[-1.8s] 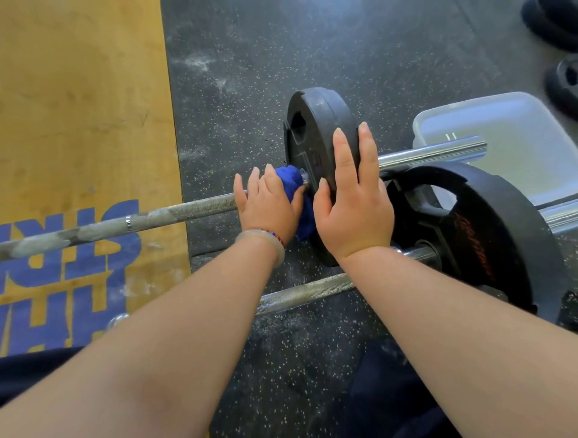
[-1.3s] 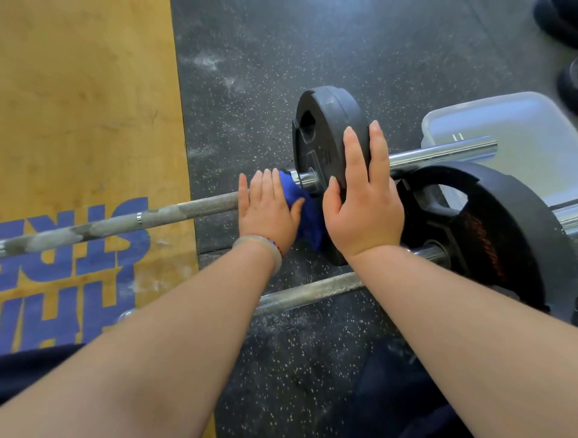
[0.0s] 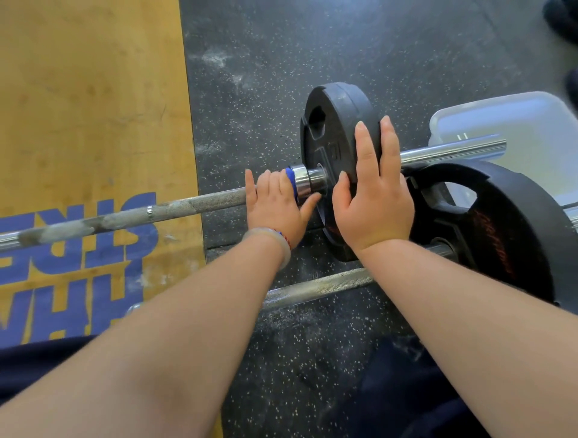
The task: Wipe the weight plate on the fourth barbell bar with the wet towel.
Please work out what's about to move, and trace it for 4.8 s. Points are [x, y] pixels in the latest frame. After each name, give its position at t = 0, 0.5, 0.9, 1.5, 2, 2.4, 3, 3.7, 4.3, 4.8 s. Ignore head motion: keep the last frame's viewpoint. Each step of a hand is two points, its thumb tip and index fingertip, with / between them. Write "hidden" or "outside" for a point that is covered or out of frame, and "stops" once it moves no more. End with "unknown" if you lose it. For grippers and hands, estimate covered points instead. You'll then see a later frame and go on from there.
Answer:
blue towel with black trim: [289, 182] [289, 171] [288, 170] [294, 170] [270, 207] [291, 157] [301, 230] [291, 241] [284, 210] [243, 199]
left hand: [314, 192]/[281, 180] [323, 193]/[318, 166] [326, 192]/[322, 159] [308, 178]/[289, 167] [320, 198]/[300, 163] [329, 186]/[320, 154] [307, 170]/[278, 142] [302, 196]/[283, 157] [259, 188]/[271, 158] [222, 176]/[235, 162]
right hand: [344, 174]/[359, 129] [344, 174]/[359, 130] [345, 175]/[360, 130] [344, 175]/[358, 129] [343, 173]/[356, 128] [342, 174]/[355, 128] [342, 173]/[356, 127] [344, 176]/[358, 129] [344, 166]/[360, 118] [248, 170]/[252, 119]

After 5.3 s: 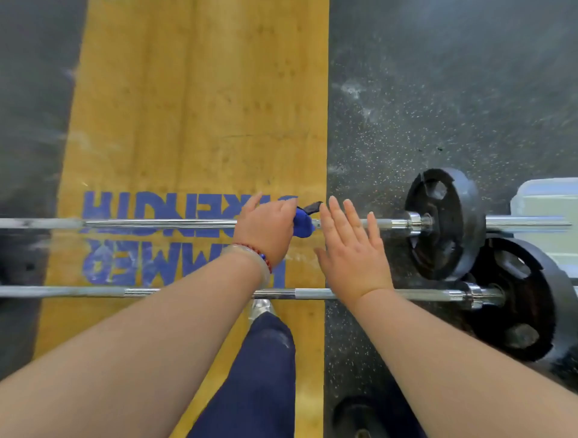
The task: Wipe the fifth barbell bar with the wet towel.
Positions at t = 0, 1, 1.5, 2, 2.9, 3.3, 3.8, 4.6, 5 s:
blue towel with black trim: [303, 221] [137, 215] [17, 259] [83, 254] [194, 220] [200, 227] [216, 230] [198, 228] [205, 223]
left hand: [282, 215]/[290, 200] [104, 203]/[122, 185] outside/[13, 249] [74, 257]/[80, 225] [185, 225]/[187, 208] [185, 230]/[186, 211] [188, 230]/[187, 217] stops
right hand: [321, 241]/[329, 204] [128, 229]/[119, 167] outside/[4, 218] [85, 259]/[87, 241] [190, 229]/[199, 217] [204, 234]/[205, 218] [203, 227]/[204, 223] [201, 230]/[196, 223] [203, 229]/[210, 219]

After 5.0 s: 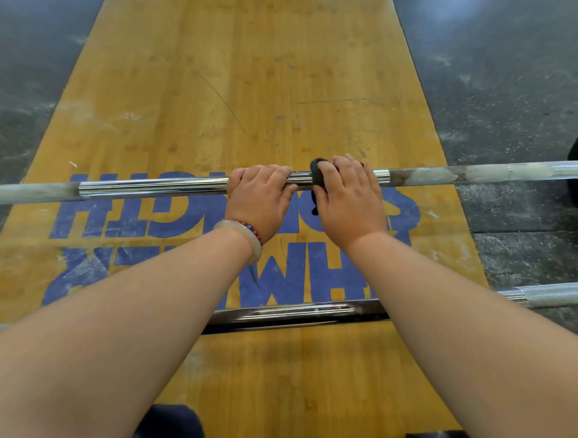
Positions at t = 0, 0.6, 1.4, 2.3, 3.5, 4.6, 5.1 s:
blue towel with black trim: [320, 175] [312, 178] [307, 184] [306, 189] [310, 163] [305, 170] [322, 160]
left hand: [289, 182]/[285, 173] [289, 181]/[285, 172] [291, 181]/[287, 173] [291, 175]/[292, 165] [292, 181]/[287, 172] [293, 183]/[282, 163] [297, 182]/[273, 171]
right hand: [322, 183]/[325, 171] [313, 192]/[310, 172] [314, 195]/[309, 170] [314, 191]/[305, 164] [320, 162]/[320, 158] [315, 169]/[314, 171] [331, 154]/[333, 167]

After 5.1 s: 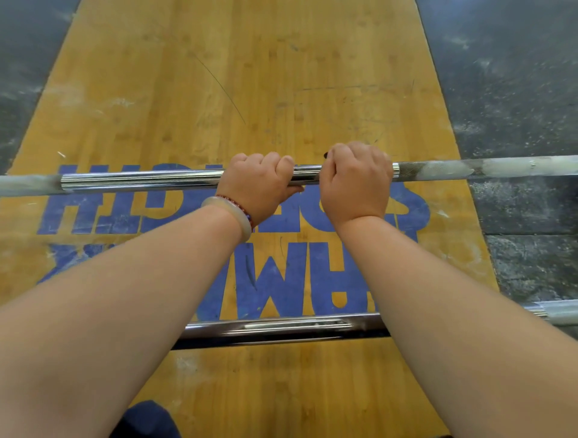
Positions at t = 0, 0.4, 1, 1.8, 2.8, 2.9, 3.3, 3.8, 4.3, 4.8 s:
blue towel with black trim: [326, 156] [334, 155] [327, 154] [321, 152] [334, 156] [330, 156] [330, 153] [329, 153] [265, 162] [277, 164]
left hand: [298, 180]/[272, 167] [307, 176]/[284, 164] [287, 182]/[275, 157] [292, 174]/[270, 162] [295, 171]/[278, 155] [295, 172]/[276, 160] [267, 171]/[241, 163] [262, 176]/[243, 167] [259, 174]/[243, 163] [263, 173]/[239, 164]
right hand: [337, 151]/[338, 164] [341, 160]/[341, 152] [337, 160]/[334, 153] [331, 163]/[328, 146] [340, 164]/[342, 148] [337, 162]/[338, 146] [337, 156]/[335, 145] [336, 162]/[334, 148] [280, 165]/[271, 163] [287, 161]/[281, 157]

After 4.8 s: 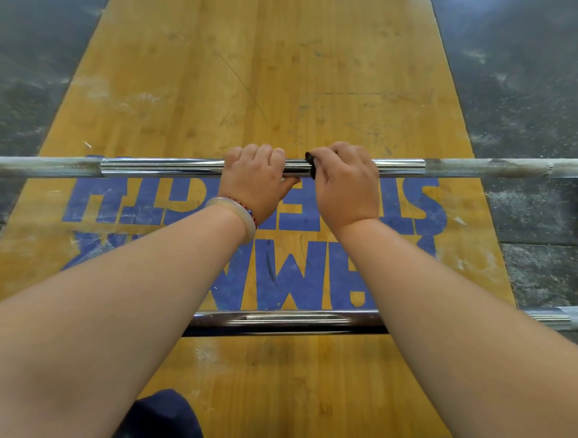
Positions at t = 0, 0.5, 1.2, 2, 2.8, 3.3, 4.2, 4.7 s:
blue towel with black trim: [311, 163] [327, 166] [321, 167] [332, 165] [345, 183] [352, 122] [305, 164] [324, 164]
left hand: [295, 171]/[271, 162] [294, 168]/[283, 159] [285, 181]/[299, 151] [283, 164]/[293, 143] [304, 167]/[292, 160] [290, 172]/[280, 147] [246, 178]/[261, 153] [248, 177]/[261, 151]
right hand: [321, 161]/[314, 157] [340, 165]/[332, 153] [339, 180]/[330, 149] [342, 165]/[340, 148] [370, 157]/[368, 145] [372, 114]/[375, 81] [309, 163]/[307, 147] [331, 168]/[328, 143]

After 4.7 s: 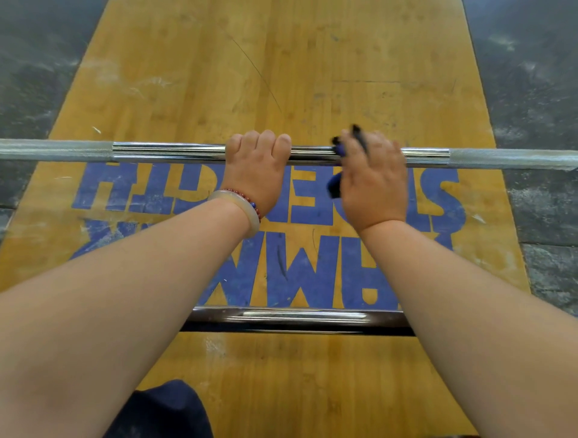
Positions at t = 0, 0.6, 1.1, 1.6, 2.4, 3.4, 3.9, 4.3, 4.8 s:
blue towel with black trim: [343, 155] [367, 149] [353, 127] [344, 149] [380, 141] [367, 145] [361, 141] [358, 141] [325, 133]
left hand: [261, 167]/[277, 141] [260, 169]/[276, 141] [280, 156]/[273, 144] [284, 158]/[274, 146] [259, 173]/[252, 139] [247, 167]/[243, 153] [246, 158]/[241, 153] [247, 158]/[241, 152] [249, 157]/[237, 146]
right hand: [350, 160]/[348, 133] [378, 150]/[376, 140] [348, 136]/[356, 115] [347, 151]/[350, 140] [406, 106]/[405, 104] [353, 157]/[359, 141] [353, 157]/[356, 137] [357, 154]/[353, 143] [333, 136]/[333, 115]

